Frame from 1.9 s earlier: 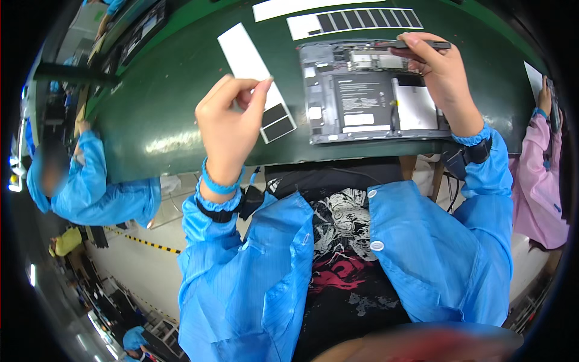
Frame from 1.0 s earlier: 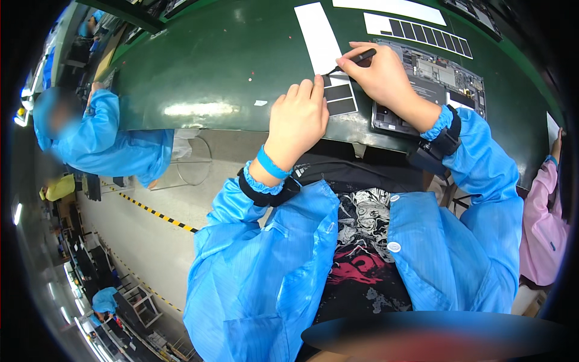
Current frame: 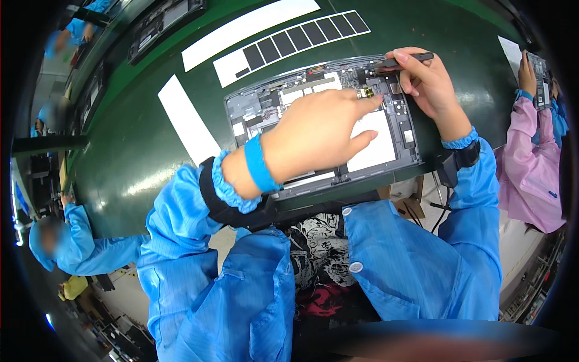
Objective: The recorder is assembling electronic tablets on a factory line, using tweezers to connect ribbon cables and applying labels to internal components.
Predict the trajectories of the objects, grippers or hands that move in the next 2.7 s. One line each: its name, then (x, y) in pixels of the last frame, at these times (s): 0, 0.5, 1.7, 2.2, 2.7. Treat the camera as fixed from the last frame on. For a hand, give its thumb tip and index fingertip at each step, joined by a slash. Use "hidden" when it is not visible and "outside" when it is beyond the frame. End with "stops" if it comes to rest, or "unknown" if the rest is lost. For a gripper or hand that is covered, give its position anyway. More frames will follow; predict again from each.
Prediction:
open tablet chassis: (321, 127) (321, 127) (326, 54) (180, 11) (112, 50)
open tablet chassis: hidden hidden (52, 147) (96, 96) (86, 56)
left hand: (372, 134)/(376, 100) (375, 141)/(377, 96) (143, 102)/(155, 83) (103, 94)/(105, 99) (73, 82)/(76, 78)
right hand: (399, 56)/(387, 56) (394, 61)/(385, 60) (440, 66)/(432, 47) outside (142, 9)/outside

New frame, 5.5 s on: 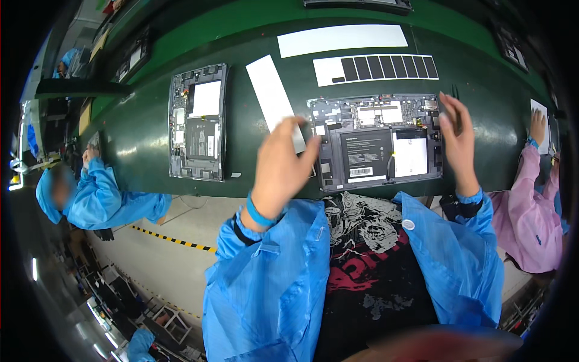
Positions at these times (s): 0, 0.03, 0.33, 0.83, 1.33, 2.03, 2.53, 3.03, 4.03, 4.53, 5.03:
black tweezers: (457, 101) (459, 105) (375, 63) (377, 70) (376, 70) (423, 94) (422, 101) (420, 103) (434, 93) (316, 132) (316, 130)
small black adhesive label: (337, 80) (337, 80) (337, 80) (337, 80) (338, 78) (384, 98) (387, 101) (387, 101) hidden hidden hidden
left hand: (325, 144)/(312, 127) (319, 127)/(305, 109) (340, 97)/(328, 70) (344, 97)/(333, 70) (342, 96)/(332, 68) (374, 96)/(365, 97) (378, 104)/(366, 107) (378, 102)/(366, 106) (373, 98)/(353, 98) (281, 162)/(271, 144) (299, 162)/(282, 133)
right hand: (441, 115)/(443, 96) (445, 110)/(444, 92) (371, 57)/(360, 55) (365, 69)/(364, 68) (364, 69)/(361, 66) (417, 91)/(411, 90) (413, 97)/(409, 95) (409, 100)/(405, 98) (424, 85)/(417, 80) (307, 136)/(308, 127) (301, 135)/(302, 126)

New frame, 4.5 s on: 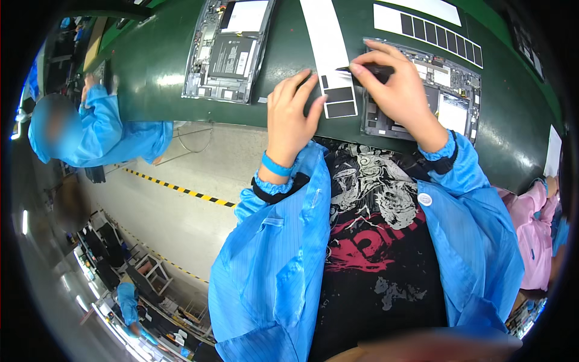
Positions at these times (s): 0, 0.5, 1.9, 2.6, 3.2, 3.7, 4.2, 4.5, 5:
black tweezers: (369, 70) (364, 71) (441, 73) (442, 73) (444, 75) (441, 73) (424, 87) (363, 81) (362, 82)
small black adhesive label: (325, 81) (325, 81) (404, 65) (405, 66) (406, 68) hidden hidden hidden hidden
left hand: (318, 97)/(311, 74) (335, 102)/(325, 67) (403, 124)/(412, 91) (404, 128)/(415, 93) (404, 129)/(415, 94) (406, 127)/(415, 93) (351, 109)/(349, 86) (327, 101)/(326, 79) unknown
right hand: (358, 71)/(359, 64) (348, 72)/(349, 64) (435, 68)/(428, 63) (437, 67)/(430, 62) (439, 68)/(432, 63) (436, 68)/(429, 63) (413, 77)/(408, 73) (355, 79)/(355, 76) (354, 80)/(354, 77)

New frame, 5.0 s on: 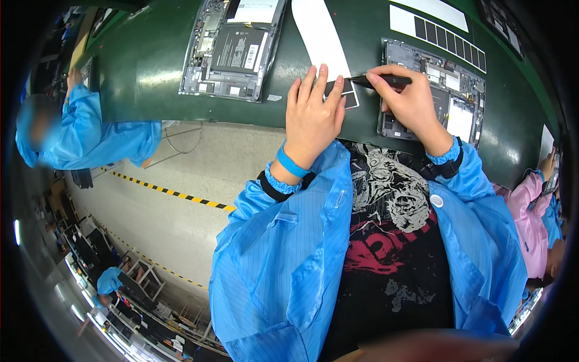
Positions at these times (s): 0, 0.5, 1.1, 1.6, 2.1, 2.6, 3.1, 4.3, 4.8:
black tweezers: (378, 81) (379, 80) (441, 85) (487, 90) (484, 88) (481, 89) (486, 82) hidden hidden
open tablet chassis: (432, 95) (432, 95) (432, 95) (432, 95) (432, 95) (432, 95) (432, 95) outside hidden
right hand: (371, 78)/(369, 75) (370, 80)/(368, 77) (432, 83)/(426, 76) (487, 84)/(481, 79) (480, 84)/(474, 81) (478, 85)/(473, 82) (485, 80)/(478, 72) outside unknown

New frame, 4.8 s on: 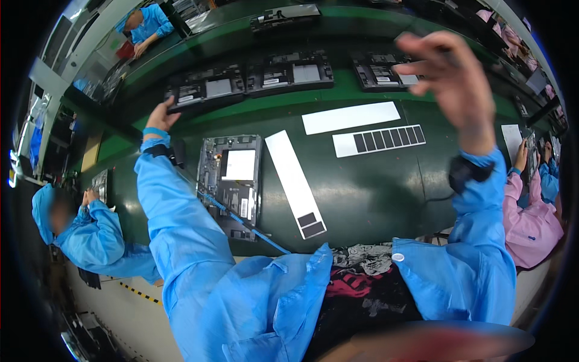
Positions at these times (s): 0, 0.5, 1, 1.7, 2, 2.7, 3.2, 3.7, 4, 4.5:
black tweezers: hidden hidden hidden (386, 118) (381, 126) (381, 130) (380, 130) (417, 162) (412, 175) (412, 174)
open tablet chassis: (206, 88) (194, 112) (364, 196) (376, 205) stops
left hand: (171, 97)/(173, 101) (127, 183)/(132, 166) (325, 230)/(316, 209) (359, 168)/(343, 162) (369, 163)/(353, 138) (373, 170)/(357, 140) (372, 167)/(357, 142) (365, 170)/(359, 169) (377, 180)/(369, 180) (374, 177)/(367, 182)

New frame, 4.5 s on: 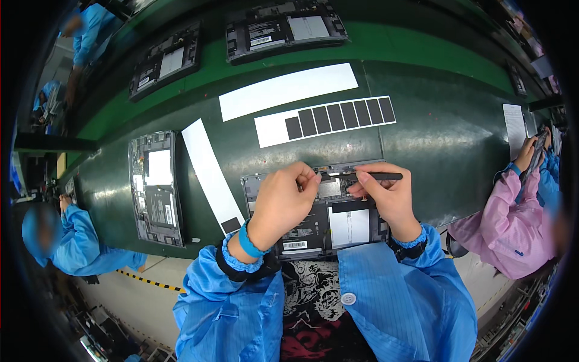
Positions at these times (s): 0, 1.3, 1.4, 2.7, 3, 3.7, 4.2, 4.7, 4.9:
black tweezers: (373, 176) (385, 173) (385, 173) (263, 214) stops
open tablet chassis: (317, 212) (316, 212) (316, 209) (305, 216) stops
left hand: (317, 178)/(310, 182) (262, 209)/(260, 197) (241, 219)/(242, 203) (254, 232)/(238, 214) stops
right hand: (359, 175)/(353, 169) (373, 168)/(367, 165) (375, 169)/(369, 165) (257, 218)/(253, 209) (256, 215)/(249, 206) (250, 220)/(252, 211) (251, 214)/(253, 207) stops

